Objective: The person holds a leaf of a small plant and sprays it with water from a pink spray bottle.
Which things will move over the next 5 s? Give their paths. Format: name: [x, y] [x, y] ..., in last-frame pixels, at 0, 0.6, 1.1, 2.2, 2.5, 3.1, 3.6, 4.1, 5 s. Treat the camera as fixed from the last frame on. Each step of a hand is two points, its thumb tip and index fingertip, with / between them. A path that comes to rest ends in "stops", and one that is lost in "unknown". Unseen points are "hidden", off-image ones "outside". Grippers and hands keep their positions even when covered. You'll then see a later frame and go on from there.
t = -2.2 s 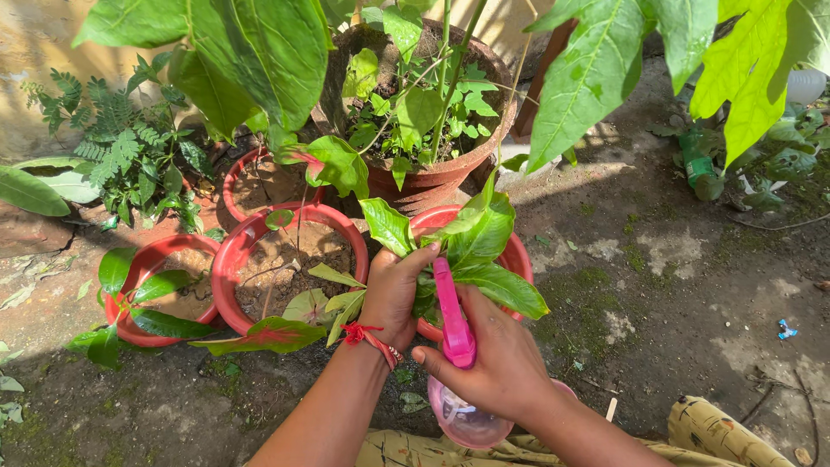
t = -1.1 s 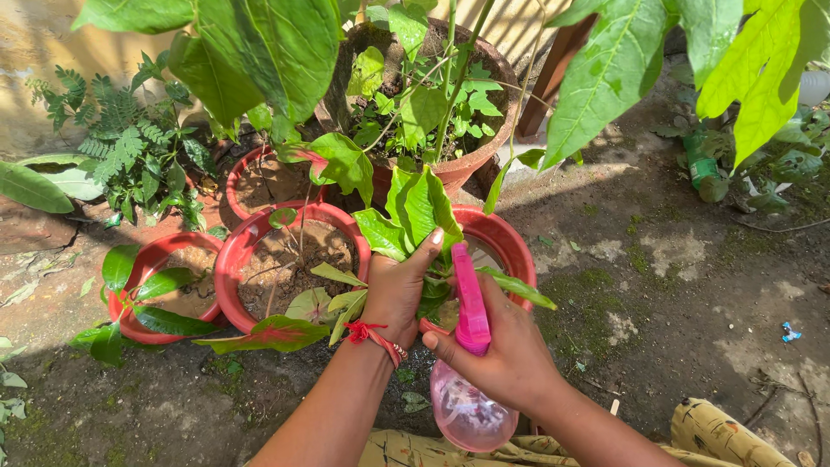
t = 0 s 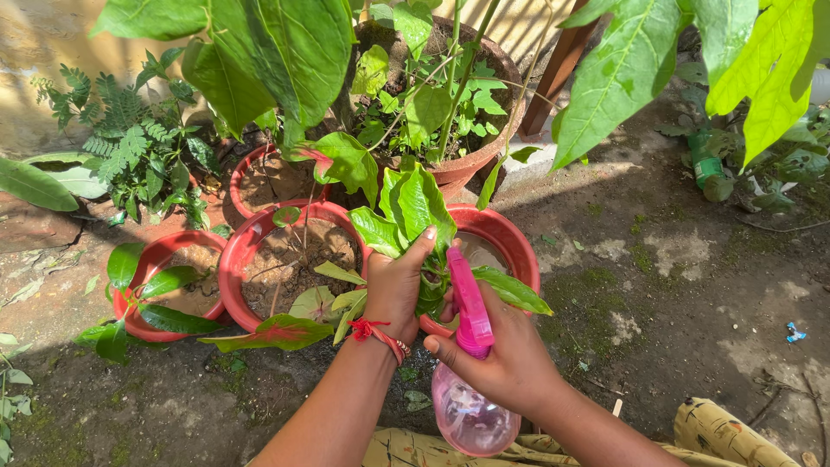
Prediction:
small plant with glossy green leaves: [421, 231] [425, 235] [438, 242] [423, 235] [410, 234] [420, 238] [482, 247] [479, 229] [460, 218]
left hand: [431, 229]/[437, 227] [436, 234]/[440, 231] [451, 248]/[459, 250] [433, 231]/[434, 222] [418, 225]/[424, 222] [414, 228]/[417, 232] [447, 245]/[462, 249] [433, 238]/[434, 207] [417, 228]/[423, 211]
right hand: [427, 345]/[451, 295] [424, 358]/[443, 306] [419, 369]/[434, 314] [435, 342]/[458, 278] [428, 347]/[450, 297] [424, 348]/[451, 288] [432, 338]/[461, 270] [425, 354]/[453, 292] [439, 324]/[467, 279]

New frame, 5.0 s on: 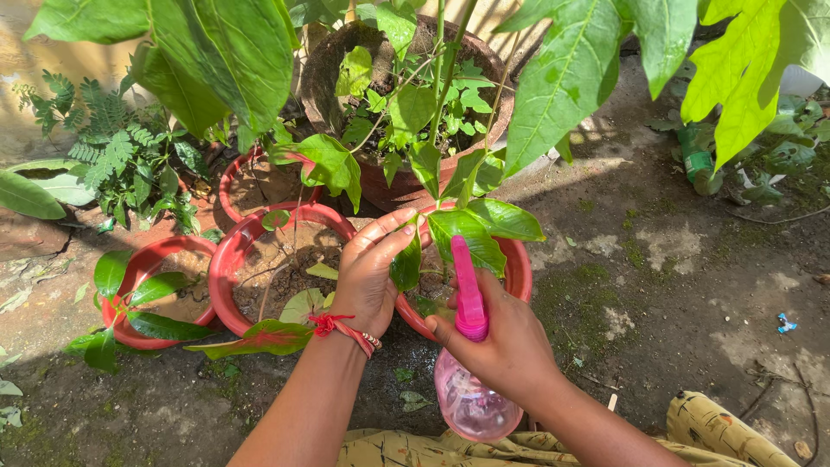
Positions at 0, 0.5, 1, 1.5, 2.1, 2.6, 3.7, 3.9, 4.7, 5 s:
pink spray bottle: [473, 353] [472, 354] [469, 360] [469, 358] [470, 359] [468, 359] [468, 367] [465, 369] stops
small plant with glossy green leaves: [451, 221] [430, 208] [443, 213] [471, 235] [485, 240] [486, 238] [433, 233] [420, 226] [410, 216] [414, 214]
left hand: [408, 231]/[415, 214] [397, 226]/[397, 206] [429, 243]/[408, 207] [419, 252]/[417, 205] [438, 242]/[456, 250] [438, 246]/[458, 227] [415, 245]/[417, 247] [411, 241]/[407, 239] [415, 247]/[400, 211] [413, 240]/[419, 209]
right hand: [431, 326]/[459, 281] [427, 327]/[458, 284] [424, 334]/[453, 286] [423, 335]/[454, 276] [424, 336]/[452, 276] [423, 339]/[453, 278] [424, 348]/[446, 291] [419, 351]/[445, 301] [414, 359]/[436, 310] [414, 356]/[439, 293]

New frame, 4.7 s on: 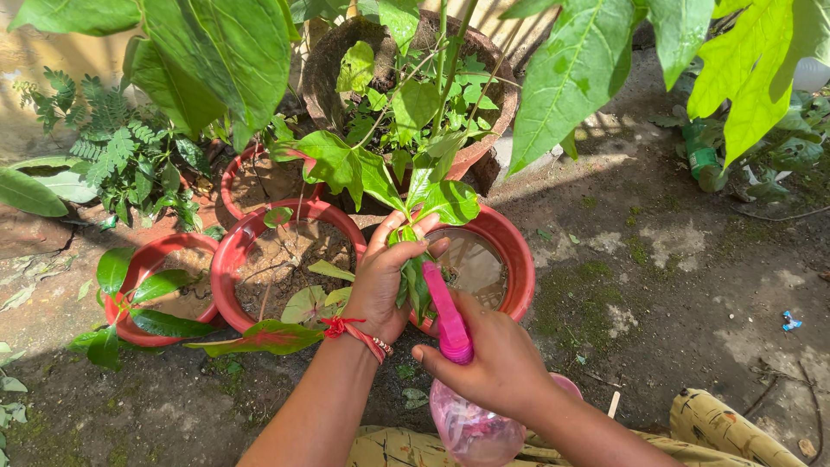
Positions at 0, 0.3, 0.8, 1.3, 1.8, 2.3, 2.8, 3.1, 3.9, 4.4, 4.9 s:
pink spray bottle: [464, 374] [466, 371] [470, 368] [464, 378] [467, 376] [472, 358] [466, 374] [454, 391] [467, 369] [470, 364] [464, 362]
small plant with glossy green leaves: [415, 213] [419, 212] [423, 213] [425, 213] [428, 217] [430, 223] [424, 209] [411, 216] [435, 218] [444, 215] [443, 224]
left hand: [419, 244]/[405, 208] [418, 238]/[424, 207] [422, 236]/[430, 207] [420, 236]/[421, 215] [424, 233]/[429, 214] [425, 232]/[424, 230] [416, 227]/[425, 203] [398, 213]/[404, 189] [420, 223]/[406, 199] [429, 236]/[427, 211] [439, 239]/[439, 220]
right hand: [418, 357]/[441, 308] [418, 353]/[443, 290] [426, 347]/[452, 294] [415, 360]/[439, 313] [418, 351]/[447, 294] [430, 332]/[463, 278] [422, 350]/[452, 294] [410, 380]/[429, 313] [421, 341]/[449, 287] [427, 333]/[452, 291] [420, 339]/[450, 280]

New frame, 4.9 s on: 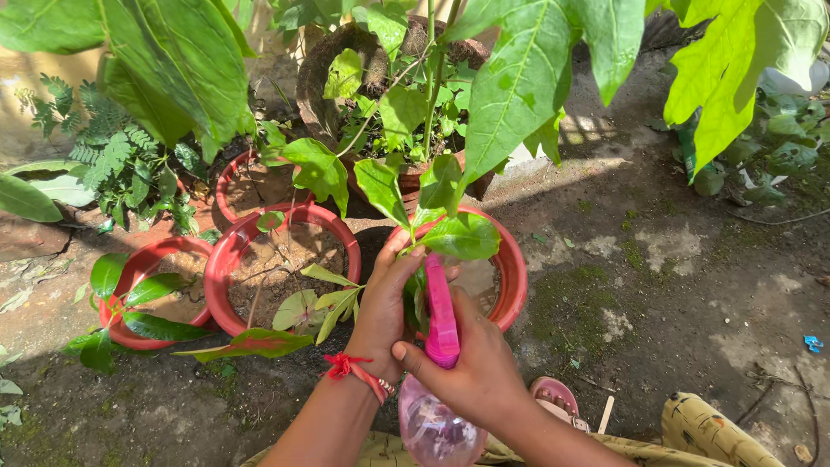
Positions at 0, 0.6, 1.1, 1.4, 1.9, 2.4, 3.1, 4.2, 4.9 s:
pink spray bottle: [442, 374] [444, 371] [443, 374] [440, 376] [439, 382] [430, 386] [420, 391] [432, 376] [434, 375]
small plant with glossy green leaves: [423, 233] [430, 245] [420, 226] [421, 235] [414, 232] [407, 230] [403, 232] [411, 234] [414, 235]
left hand: [418, 249]/[421, 229] [414, 272]/[414, 246] [410, 256]/[414, 229] [410, 260]/[421, 233] [400, 241]/[423, 218] [392, 240]/[416, 219] [388, 245]/[408, 222] [394, 253]/[413, 227] [396, 254]/[418, 233]
right hand: [398, 351]/[430, 290] [402, 357]/[429, 290] [404, 356]/[429, 306] [401, 364]/[429, 310] [400, 372]/[427, 303] [392, 386]/[416, 318] [381, 402]/[406, 316] [389, 377]/[416, 316] [392, 375]/[420, 310]

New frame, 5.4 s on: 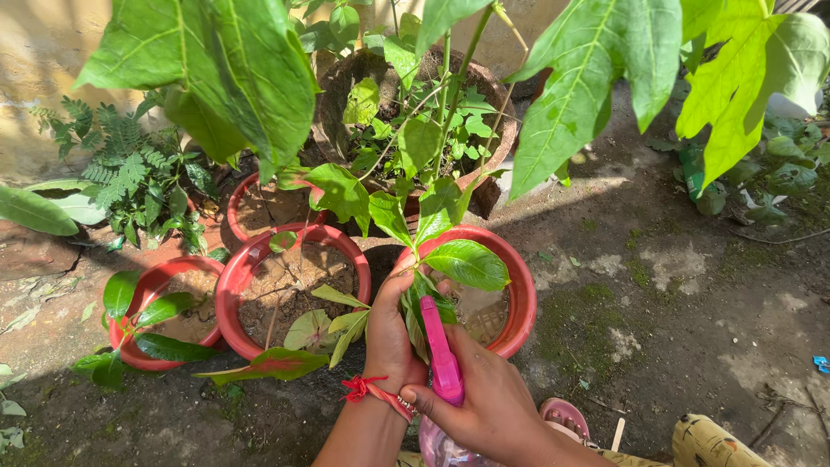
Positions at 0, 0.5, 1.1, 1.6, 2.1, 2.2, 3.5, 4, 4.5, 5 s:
small plant with glossy green leaves: [424, 254] [424, 255] [425, 253] [426, 255] [425, 254] [423, 253] [400, 246] [419, 242] [431, 251] [440, 260]
left hand: [408, 272]/[425, 263] [410, 271]/[426, 264] [410, 271]/[428, 264] [409, 270]/[430, 262] [406, 273]/[427, 256] [407, 269]/[428, 252] [410, 279]/[375, 247] [426, 283]/[416, 243] [408, 278]/[417, 247] [432, 279]/[425, 256]

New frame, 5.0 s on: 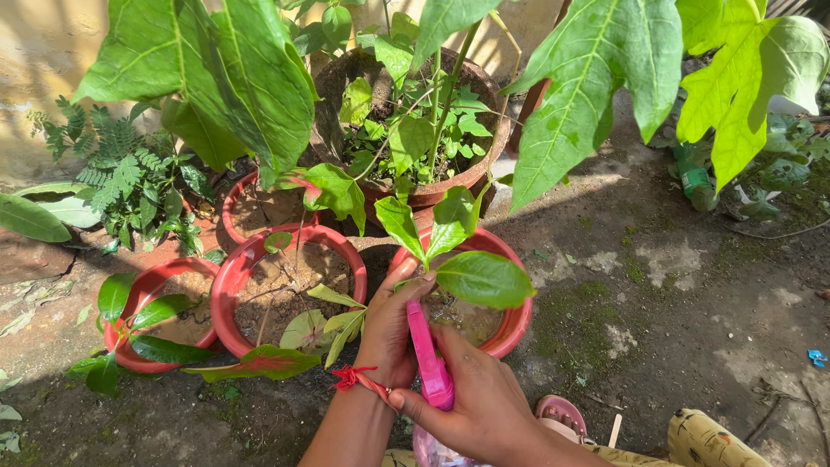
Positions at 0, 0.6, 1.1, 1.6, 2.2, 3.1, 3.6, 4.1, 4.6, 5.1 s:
small plant with glossy green leaves: [436, 259] [419, 257] [404, 264] [392, 261] [400, 269] [406, 274] [412, 269] [413, 268] [407, 263] [408, 264]
left hand: [428, 278]/[421, 256] [421, 270]/[417, 269] [406, 271]/[402, 272] [409, 269]/[379, 258] [385, 257]/[386, 251] [364, 254]/[399, 249] [367, 255]/[406, 256] [370, 258]/[398, 264] [369, 256]/[398, 251] [367, 254]/[395, 253]
right hand: [396, 400]/[425, 344] [394, 399]/[424, 325] [398, 384]/[428, 325] [400, 388]/[430, 334] [396, 399]/[426, 343] [393, 403]/[429, 349] [394, 400]/[427, 342] stops

